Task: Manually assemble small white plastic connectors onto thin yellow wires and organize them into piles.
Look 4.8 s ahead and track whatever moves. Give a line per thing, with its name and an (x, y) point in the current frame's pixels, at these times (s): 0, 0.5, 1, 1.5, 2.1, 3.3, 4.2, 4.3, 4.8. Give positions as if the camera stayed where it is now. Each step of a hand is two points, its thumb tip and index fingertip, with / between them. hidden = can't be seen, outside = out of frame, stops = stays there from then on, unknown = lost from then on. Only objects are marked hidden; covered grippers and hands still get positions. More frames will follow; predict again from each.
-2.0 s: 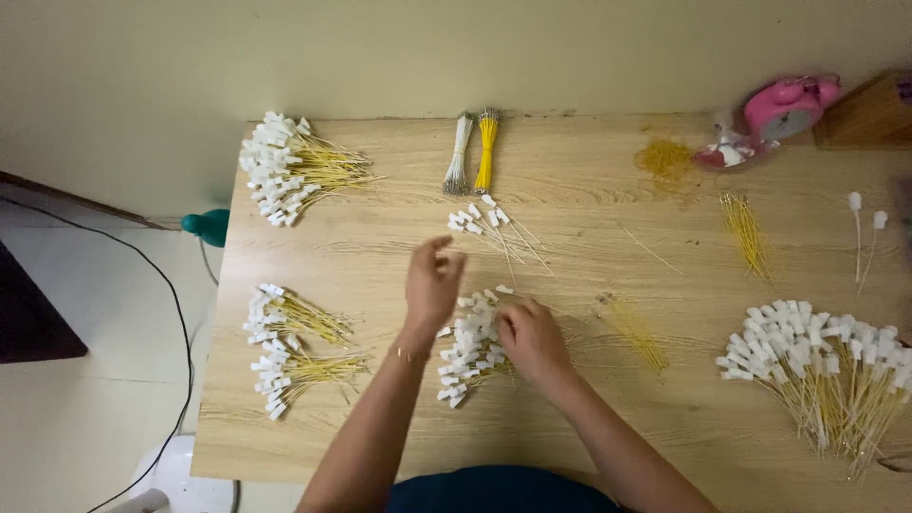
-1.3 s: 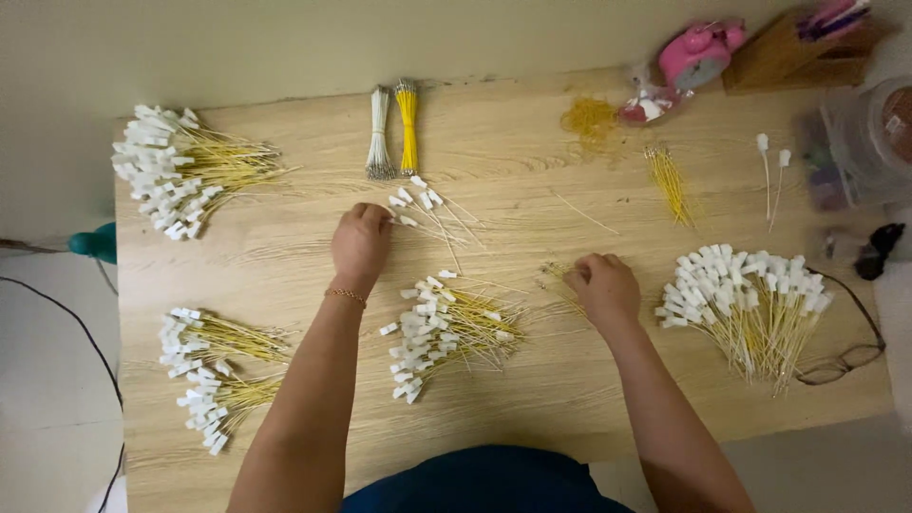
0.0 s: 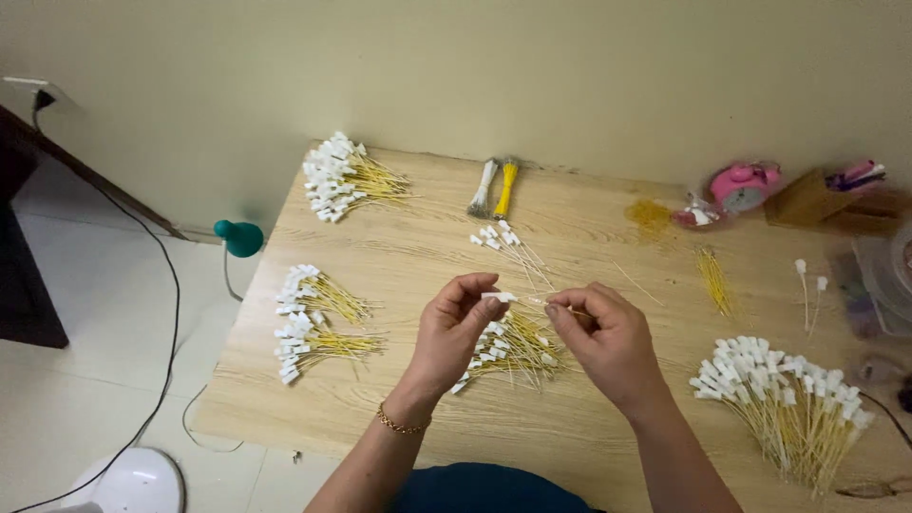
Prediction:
white connector on white wire: (500, 296) (512, 312) (516, 317) (524, 322) (514, 328) hidden hidden hidden hidden
white connector on white wire: hidden hidden hidden hidden hidden (468, 255) (511, 306) (507, 307) (519, 314)
thin yellow wire: (567, 309) (556, 319) (565, 331) (561, 328) (535, 338) hidden hidden hidden hidden
thin yellow wire: hidden hidden hidden hidden hidden (616, 340) (578, 306) (561, 319) (561, 325)
left hand: (495, 300)/(494, 277) (500, 312)/(505, 300) (500, 313)/(508, 301) (513, 316)/(518, 306) (508, 325)/(508, 318) (475, 262)/(469, 253) (521, 312)/(519, 292) (513, 310)/(512, 295) (502, 305)/(511, 302)
right hand: (550, 313)/(550, 309) (547, 319)/(548, 319) (553, 327)/(555, 333) (553, 332)/(550, 330) (526, 337)/(528, 336) (623, 328)/(626, 333) (559, 311)/(556, 311) (545, 321)/(539, 321) (547, 327)/(540, 314)

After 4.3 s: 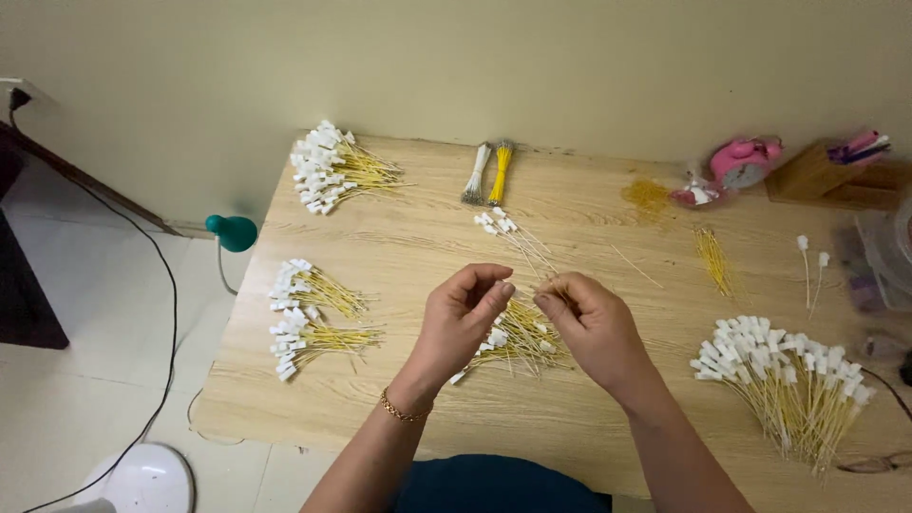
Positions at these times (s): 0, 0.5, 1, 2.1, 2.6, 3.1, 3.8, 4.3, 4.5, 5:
white connector on white wire: (503, 285) (515, 292) (519, 298) (503, 306) hidden hidden hidden hidden hidden hidden
white connector on white wire: hidden hidden hidden hidden (483, 241) (468, 228) (508, 293) (509, 293) (518, 295) (512, 303)
thin yellow wire: hidden hidden hidden hidden (549, 298) (561, 282) (548, 304) (547, 301) (548, 298) (529, 305)
left hand: (509, 288)/(508, 273) (498, 284)/(507, 281) (501, 288)/(511, 287) (480, 259)/(474, 254) (495, 245)/(475, 245) (475, 229)/(466, 218) (492, 286)/(497, 277) (493, 287)/(495, 279) (505, 289)/(505, 279) (504, 299)/(501, 295)
right hand: (542, 299)/(536, 299) (544, 304)/(537, 291) (548, 310)/(540, 305) (523, 317)/(519, 322) (549, 302)/(545, 298) (551, 285)/(546, 278) (534, 304)/(538, 305) (535, 308)/(532, 301) (537, 304)/(536, 303) (525, 311)/(529, 313)

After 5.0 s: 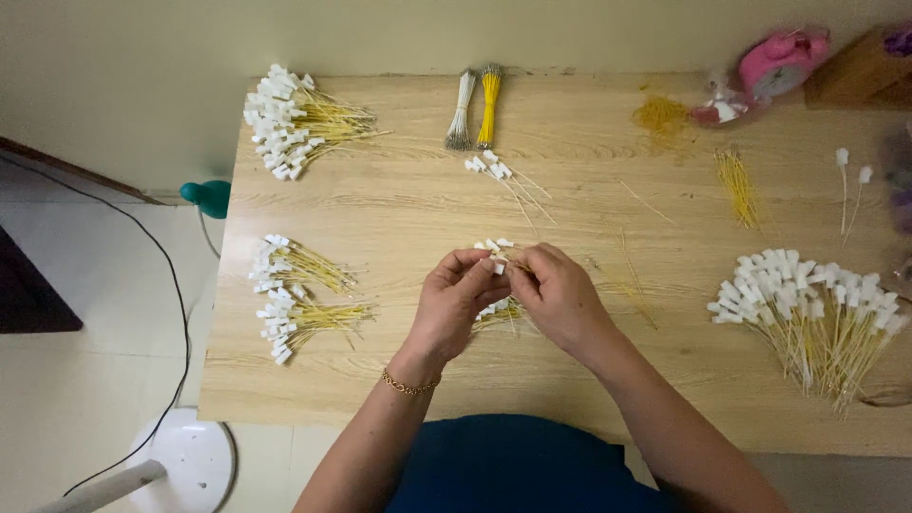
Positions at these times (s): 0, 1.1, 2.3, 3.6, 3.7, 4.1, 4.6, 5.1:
white connector on white wire: hidden (483, 190) (513, 269) hidden hidden hidden hidden hidden
white connector on white wire: hidden hidden hidden (481, 174) (479, 175) (458, 215) (495, 240) (499, 240)
thin yellow wire: hidden (576, 246) (543, 278) hidden hidden hidden hidden hidden
thin yellow wire: hidden hidden hidden (611, 243) (606, 240) (596, 208) (541, 243) (544, 245)
left hand: (490, 261)/(487, 256) (486, 199)/(477, 189) (498, 264)/(501, 255) (482, 177)/(480, 173) (481, 184)/(477, 175) (476, 218)/(471, 200) (495, 240)/(500, 231) (498, 241)/(503, 232)
right hand: (512, 274)/(518, 275) (565, 254)/(564, 250) (535, 279)/(533, 278) (609, 249)/(619, 251) (605, 248)/(615, 251) (592, 217)/(592, 204) (541, 248)/(535, 243) (550, 250)/(539, 245)

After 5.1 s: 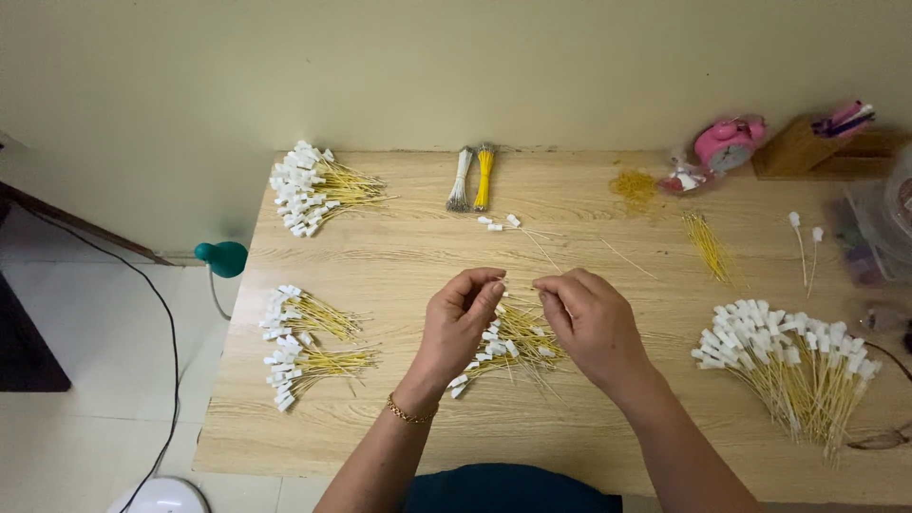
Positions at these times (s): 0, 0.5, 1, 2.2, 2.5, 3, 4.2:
white connector on white wire: (502, 285) (513, 295) (509, 293) (508, 299) (506, 299) (511, 302) hidden
left hand: (501, 286)/(505, 278) (513, 295)/(516, 298) (499, 292)/(508, 282) (498, 302)/(505, 286) (492, 298)/(502, 283) (500, 300)/(508, 286) (491, 241)/(492, 230)
right hand: (548, 294)/(538, 289) (532, 300)/(526, 293) (535, 299)/(532, 296) (534, 307)/(533, 301) (541, 305)/(534, 298) (532, 304)/(529, 302) (534, 315)/(524, 302)

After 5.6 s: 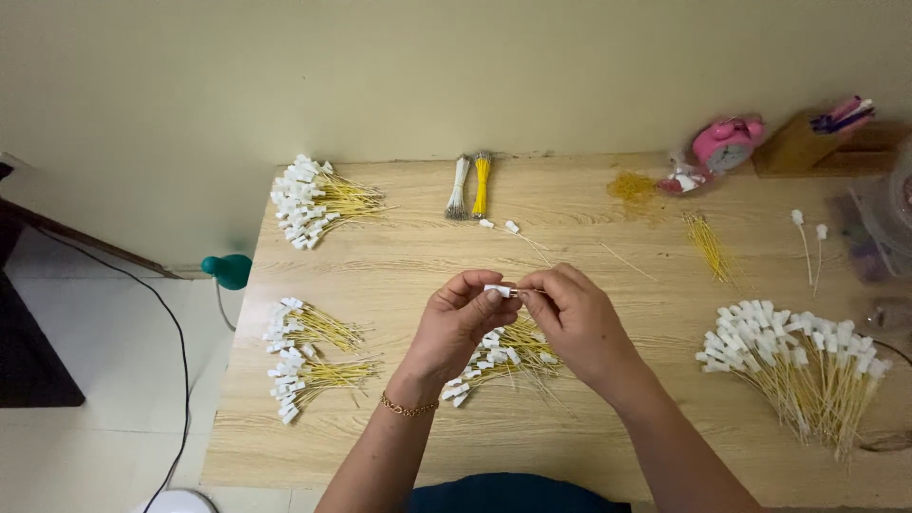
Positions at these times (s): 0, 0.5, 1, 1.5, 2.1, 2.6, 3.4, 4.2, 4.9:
white connector on white wire: (486, 224) (486, 224) (486, 224) (479, 209) (445, 253) (481, 283) (491, 313) (496, 308) (497, 304)
thin yellow wire: hidden hidden hidden (596, 325) (586, 275) (528, 289) (530, 313) (530, 305) hidden
left hand: (493, 294)/(494, 278) (500, 295)/(502, 281) (493, 279)/(488, 264) (479, 220)/(478, 222) (458, 258)/(455, 247) (488, 290)/(488, 267) (486, 316)/(493, 294) (493, 315)/(498, 295) (484, 293)/(486, 273)
right hand: (527, 294)/(521, 291) (524, 301)/(524, 301) (509, 321)/(508, 319) (596, 328)/(606, 321) (596, 285)/(594, 279) (518, 302)/(516, 292) (530, 318)/(524, 317) (524, 318)/(521, 317) (514, 328)/(514, 330)

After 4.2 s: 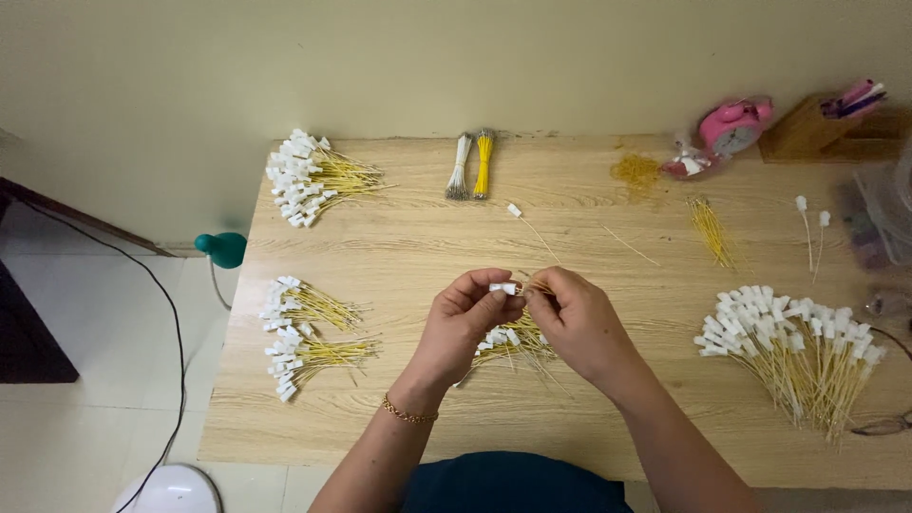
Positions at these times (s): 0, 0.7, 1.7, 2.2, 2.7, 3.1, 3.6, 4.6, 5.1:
white connector on white wire: (514, 211) (514, 211) (503, 235) (515, 270) (508, 279) (512, 284) (513, 287) (517, 296) (505, 291)
thin yellow wire: hidden hidden (574, 253) (551, 276) (558, 282) (554, 286) (553, 287) (541, 286) (537, 290)
left hand: (498, 295)/(503, 275) (487, 273)/(489, 253) (510, 239)/(517, 231) (522, 275)/(525, 272) (513, 287)/(512, 268) (510, 288)/(515, 274) (510, 291)/(516, 276) (518, 298)/(523, 286) (504, 290)/(509, 280)
right hand: (530, 298)/(527, 297) (517, 309)/(517, 311) (573, 257)/(565, 253) (543, 283)/(539, 274) (552, 289)/(551, 283) (552, 294)/(550, 290) (552, 289)/(549, 288) (536, 297)/(537, 294) (525, 296)/(527, 294)

